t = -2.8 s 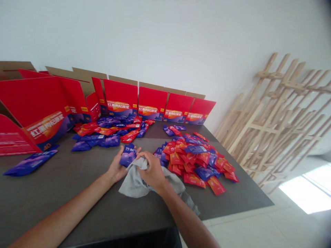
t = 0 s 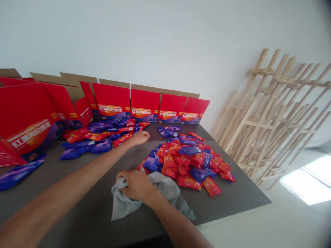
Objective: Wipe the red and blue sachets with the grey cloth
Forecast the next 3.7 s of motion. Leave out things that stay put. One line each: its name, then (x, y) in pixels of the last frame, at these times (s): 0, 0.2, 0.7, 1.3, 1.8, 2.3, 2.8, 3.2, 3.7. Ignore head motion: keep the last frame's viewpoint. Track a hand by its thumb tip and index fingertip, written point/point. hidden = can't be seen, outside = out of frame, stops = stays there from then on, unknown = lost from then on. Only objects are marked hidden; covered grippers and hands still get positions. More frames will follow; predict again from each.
grey cloth: (126, 198) (126, 200) (126, 200) (125, 192) (126, 192) (131, 184) (124, 199) (124, 198) (130, 179)
blue sachet: (102, 146) (103, 146) (106, 147) (129, 160) (129, 160) (128, 161) (120, 156) (157, 135) (131, 144)
left hand: (149, 132)/(148, 130) (120, 143)/(114, 139) (111, 150)/(104, 143) (126, 168)/(130, 164) (126, 167)/(133, 165) (129, 166)/(134, 167) (128, 155)/(125, 150) (159, 133)/(157, 132) (135, 145)/(135, 152)
right hand: (121, 187)/(116, 181) (122, 187)/(117, 181) (123, 186)/(118, 181) (129, 177)/(122, 171) (131, 175)/(125, 169) (137, 168)/(132, 162) (124, 186)/(117, 180) (123, 185)/(118, 177) (137, 164)/(136, 158)

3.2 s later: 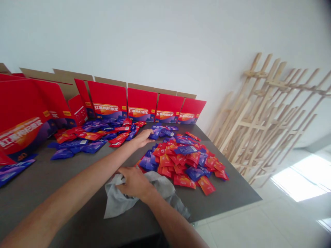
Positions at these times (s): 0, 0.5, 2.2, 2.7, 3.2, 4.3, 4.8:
grey cloth: (119, 198) (125, 179) (119, 199) (118, 198) (120, 197) (122, 188) (121, 193)
blue sachet: (153, 134) (126, 144) (163, 131) hidden hidden hidden hidden
red sachet: (116, 140) (116, 140) (116, 140) (119, 138) (117, 152) (124, 155) (118, 158)
left hand: (156, 133)/(154, 132) (131, 144)/(130, 152) (165, 131)/(165, 130) (122, 144)/(118, 139) (122, 153)/(115, 144) (119, 154)/(135, 155) (115, 152)/(131, 151)
right hand: (118, 185)/(113, 177) (133, 164)/(131, 158) (114, 185)/(115, 179) (117, 184)/(113, 177) (119, 182)/(114, 177) (130, 171)/(123, 165) (124, 177)/(119, 172)

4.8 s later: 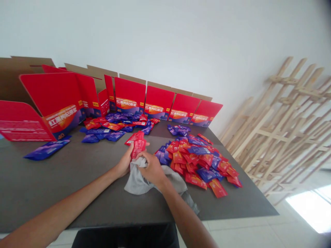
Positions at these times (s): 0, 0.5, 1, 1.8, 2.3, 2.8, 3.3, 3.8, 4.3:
grey cloth: (138, 179) (137, 179) (144, 169) (146, 168) (137, 185) (135, 186) (134, 185) (135, 184) (138, 178)
red sachet: (138, 147) (134, 148) (149, 146) (148, 147) (137, 146) (180, 128) hidden hidden hidden
red sachet: (131, 140) (131, 140) (131, 140) (131, 140) (131, 140) (131, 140) (131, 140) (138, 137) (149, 147)
left hand: (135, 142)/(148, 143) (132, 140)/(137, 139) (145, 152)/(149, 150) (145, 152)/(152, 150) (133, 138)/(142, 138) (181, 120)/(182, 121) (173, 130)/(173, 130) (138, 142)/(135, 136) (139, 156)/(138, 159)
right hand: (140, 165)/(137, 160) (139, 167)/(136, 160) (151, 156)/(149, 151) (154, 153)/(152, 148) (135, 173)/(130, 168) (131, 174)/(130, 167) (131, 173)/(130, 166) (134, 172)/(131, 167) (141, 163)/(137, 157)

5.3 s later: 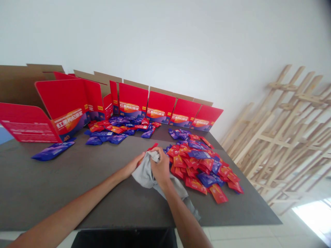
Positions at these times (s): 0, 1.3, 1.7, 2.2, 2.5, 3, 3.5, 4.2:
grey cloth: (145, 172) (138, 185) (139, 182) (141, 179) (147, 169) (141, 178) (139, 185) (137, 188)
red sachet: (151, 149) (142, 151) (138, 150) (148, 150) (146, 152) (146, 151) (143, 152) (163, 136)
left hand: (147, 152)/(153, 155) (140, 146)/(150, 151) (140, 145)/(138, 143) (145, 149)/(151, 147) (148, 153)/(156, 152) (144, 149)/(153, 149) (142, 147)/(151, 147) (163, 131)/(164, 132)
right hand: (153, 157)/(151, 153) (139, 172)/(134, 168) (141, 169)/(138, 164) (146, 164)/(143, 159) (156, 155)/(155, 151) (145, 164)/(142, 159) (140, 171)/(136, 166) (134, 176)/(132, 170)

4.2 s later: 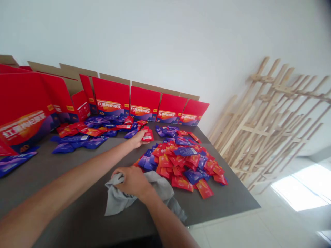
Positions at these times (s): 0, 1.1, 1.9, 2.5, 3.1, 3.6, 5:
grey cloth: (119, 197) (118, 197) (121, 194) (123, 183) (122, 192) (128, 177) (125, 182)
blue sachet: (132, 133) (131, 130) (134, 137) (115, 171) (126, 156) (123, 159) (112, 165)
left hand: (148, 130)/(150, 131) (137, 139)/(136, 132) (128, 144)/(133, 134) (122, 172)/(132, 156) (122, 160)/(131, 155) (123, 162)/(132, 154) (120, 159)/(124, 151)
right hand: (114, 184)/(112, 177) (116, 184)/(113, 177) (121, 180)/(114, 176) (131, 166)/(126, 160) (123, 175)/(115, 172) (137, 162)/(132, 157) (132, 164)/(130, 160)

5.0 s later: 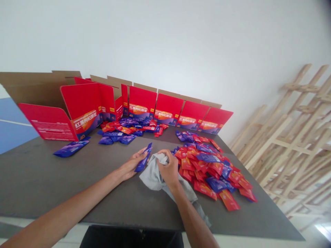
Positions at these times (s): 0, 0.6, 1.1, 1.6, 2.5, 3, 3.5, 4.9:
grey cloth: (153, 174) (153, 174) (150, 177) (150, 179) (148, 188) (146, 188) (149, 193) (146, 186)
blue sachet: (144, 158) (149, 158) (149, 156) (150, 156) (147, 156) (154, 147) (190, 134) hidden
blue sachet: (127, 139) (127, 139) (127, 139) (127, 139) (127, 139) (127, 139) (127, 139) (131, 146)
left hand: (149, 154)/(151, 149) (151, 156)/(161, 159) (149, 153)/(159, 157) (149, 154)/(160, 157) (146, 151)/(155, 151) (165, 141)/(163, 142) (196, 127)/(195, 129) (134, 151)/(127, 145)
right hand: (159, 160)/(158, 156) (159, 161)/(156, 155) (155, 163)/(151, 158) (154, 165)/(150, 159) (147, 174)/(143, 168) (144, 175)/(142, 168) (139, 175)/(139, 164) (144, 174)/(142, 168)

